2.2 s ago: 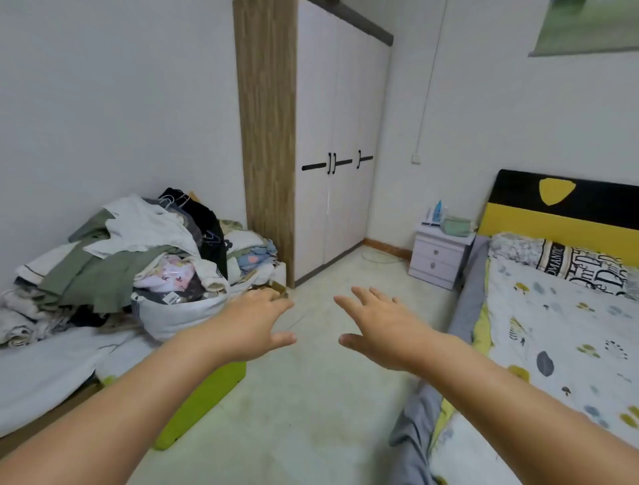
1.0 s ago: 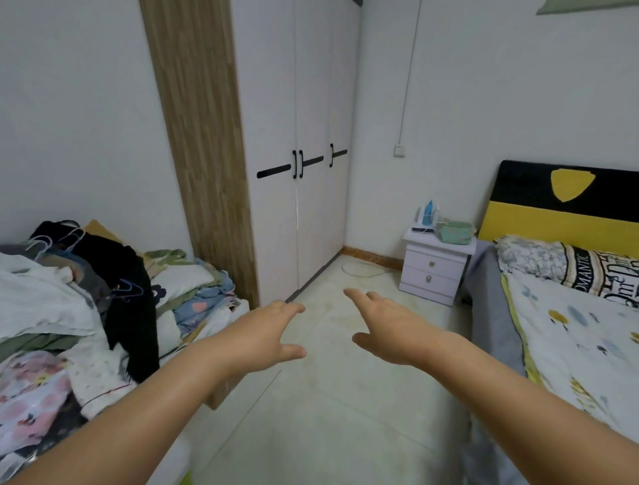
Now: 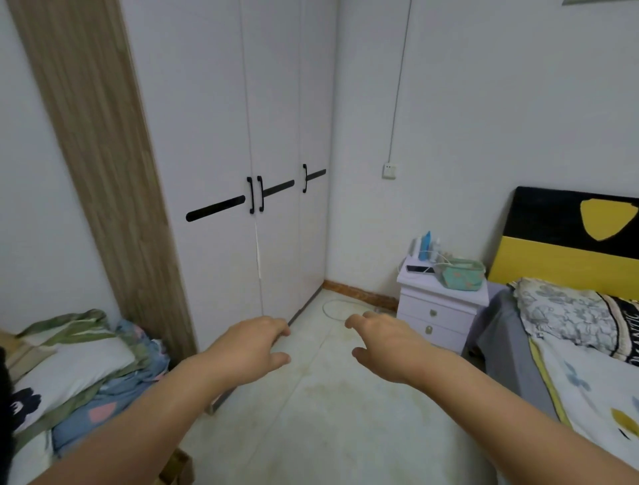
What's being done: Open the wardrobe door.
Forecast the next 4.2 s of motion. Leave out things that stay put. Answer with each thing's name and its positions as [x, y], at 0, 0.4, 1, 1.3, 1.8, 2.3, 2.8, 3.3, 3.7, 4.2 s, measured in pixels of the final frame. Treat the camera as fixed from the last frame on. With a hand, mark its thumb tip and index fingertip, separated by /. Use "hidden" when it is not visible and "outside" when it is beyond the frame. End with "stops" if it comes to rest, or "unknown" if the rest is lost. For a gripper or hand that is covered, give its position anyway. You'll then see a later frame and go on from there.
white wardrobe door with lilac inner face: [208, 170] [208, 170] [208, 170] [208, 170] [208, 170] [208, 170] [215, 183] [224, 187] [225, 192] [188, 205]
left hand: [294, 353]/[293, 327] [300, 283]/[298, 274] [293, 225]/[291, 221] [299, 207]/[296, 205] [277, 195]/[273, 193] [255, 191]/[249, 187] [261, 196]/[256, 189] [278, 204]/[272, 194] [292, 218]/[282, 209] [282, 233]/[262, 216]
right hand: [352, 342]/[345, 319] [340, 284]/[336, 273] [320, 226]/[316, 222] [324, 209]/[317, 205] [300, 200]/[293, 197] [276, 193]/[268, 190] [274, 199]/[265, 198] [281, 209]/[273, 205] [296, 226]/[291, 221] [292, 246]/[272, 236]

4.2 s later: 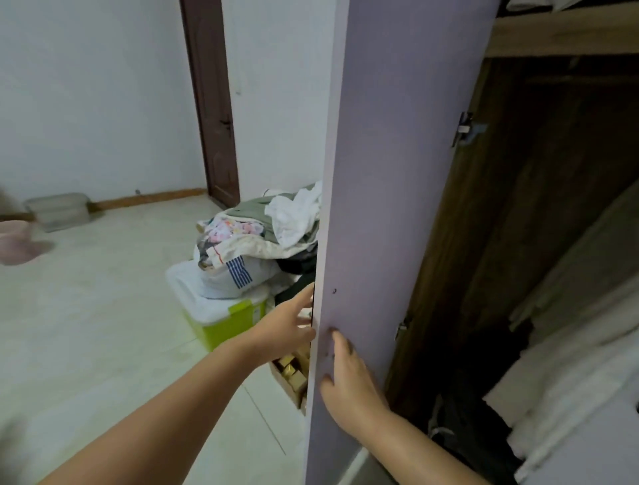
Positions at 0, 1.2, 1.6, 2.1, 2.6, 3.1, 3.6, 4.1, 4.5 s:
white wardrobe door with lilac inner face: [379, 220] [349, 217] stops
second white wardrobe door with lilac inner face: [604, 450] [604, 450] [604, 450] outside outside outside hidden hidden hidden
left hand: [322, 329]/[336, 279] [338, 329]/[342, 323] [479, 348]/[482, 346] [574, 352]/[574, 343] [575, 351]/[583, 341] [609, 411]/[627, 406] outside outside outside
right hand: [317, 366]/[324, 319] [402, 378]/[394, 379] [591, 401]/[573, 390] outside outside outside unknown

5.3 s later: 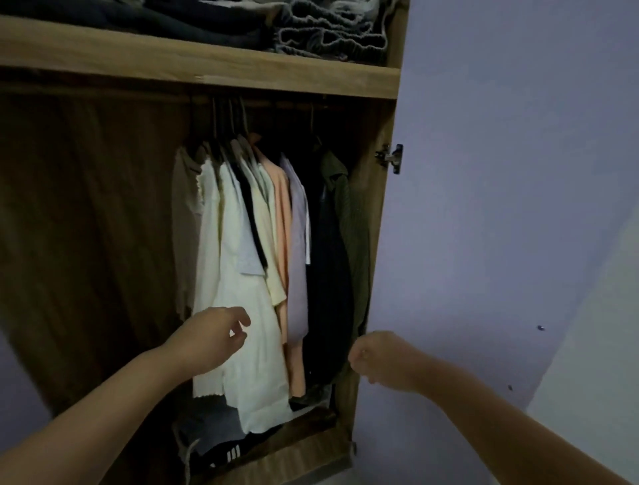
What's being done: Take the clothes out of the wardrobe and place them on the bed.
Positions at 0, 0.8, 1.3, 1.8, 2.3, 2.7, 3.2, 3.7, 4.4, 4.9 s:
cream ruffle-collar cardigan on hanger: [207, 270] [207, 270] [207, 270] [193, 242] [199, 259] [221, 307] [277, 402] outside hidden hidden
left hand: [247, 328]/[253, 317] [154, 232]/[160, 227] [152, 209]/[156, 202] [136, 193]/[144, 188] [133, 189]/[141, 185] [134, 201]/[143, 189] [187, 245]/[170, 256] [264, 302]/[243, 316] unknown
right hand: [352, 358]/[348, 367] [220, 205]/[213, 190] [199, 177]/[206, 161] [183, 176]/[174, 155] [192, 199]/[179, 176] [213, 243]/[195, 220] [338, 342]/[307, 297] outside unknown

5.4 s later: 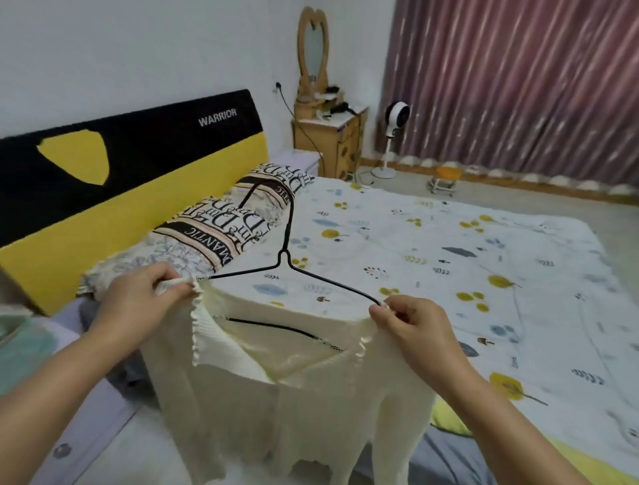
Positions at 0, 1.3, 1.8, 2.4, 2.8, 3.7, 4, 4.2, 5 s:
cream ruffle-collar cardigan on hanger: [290, 410] [339, 300] [337, 333] [333, 344] [333, 344] hidden hidden hidden hidden
left hand: [190, 281]/[183, 287] [320, 246]/[313, 249] [321, 281]/[316, 276] [323, 272]/[320, 276] [288, 241]/[288, 242] outside outside unknown
right hand: [370, 303]/[401, 330] [386, 257]/[392, 262] [383, 306]/[385, 296] [371, 289]/[369, 291] [323, 251]/[321, 253] outside outside outside unknown

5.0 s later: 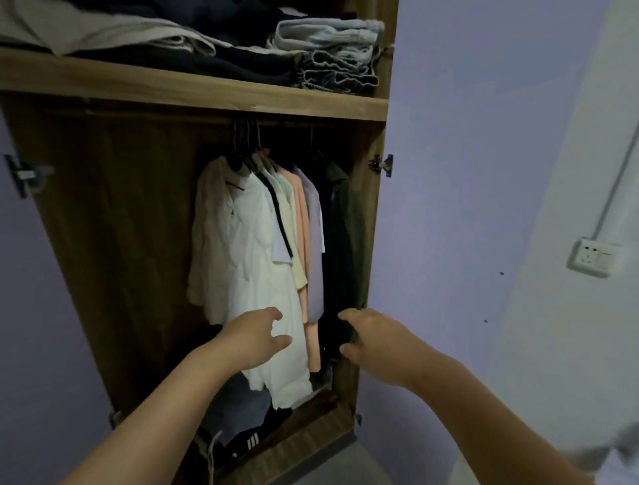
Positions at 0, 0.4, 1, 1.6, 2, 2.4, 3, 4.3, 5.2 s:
white padded jacket on hanger: [262, 280] [262, 280] [262, 280] [233, 261] [227, 255] [249, 260] [298, 300] outside hidden
left hand: [295, 332]/[285, 307] [273, 271]/[261, 259] [225, 220]/[221, 216] [201, 196]/[199, 188] [190, 193]/[189, 185] [186, 188]/[189, 186] [233, 204]/[230, 211] [412, 285]/[386, 300] unknown
right hand: [337, 338]/[335, 313] [315, 252]/[308, 232] [265, 200]/[262, 176] [213, 189]/[213, 186] [223, 184]/[216, 159] [246, 192]/[234, 162] [343, 232]/[311, 211] outside unknown

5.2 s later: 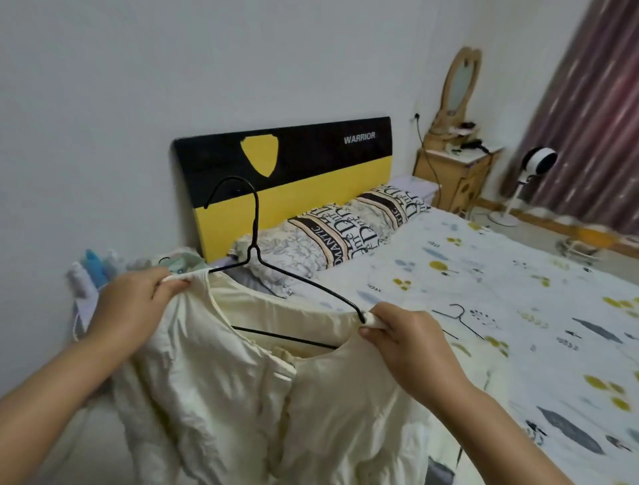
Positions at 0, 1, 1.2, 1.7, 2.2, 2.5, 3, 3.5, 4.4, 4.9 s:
white padded jacket on hanger: [280, 405] [472, 377] [482, 352] [469, 306] [447, 331] [437, 347] [436, 348] [436, 348] [436, 348] hidden
left hand: [184, 275]/[171, 290] [417, 266]/[402, 274] [431, 257]/[416, 265] [446, 252]/[437, 255] [437, 278]/[430, 283] [430, 300]/[431, 293] [441, 301]/[438, 304] [448, 257]/[447, 258] [325, 247]/[317, 238] [68, 323]/[65, 304]
right hand: [358, 320]/[375, 329] [575, 364]/[600, 384] [572, 340]/[593, 357] [540, 297]/[544, 302] [499, 329]/[513, 322] [469, 338]/[482, 341] [479, 325]/[473, 328] [485, 272]/[481, 274] [355, 235]/[347, 218] [126, 281]/[103, 242]

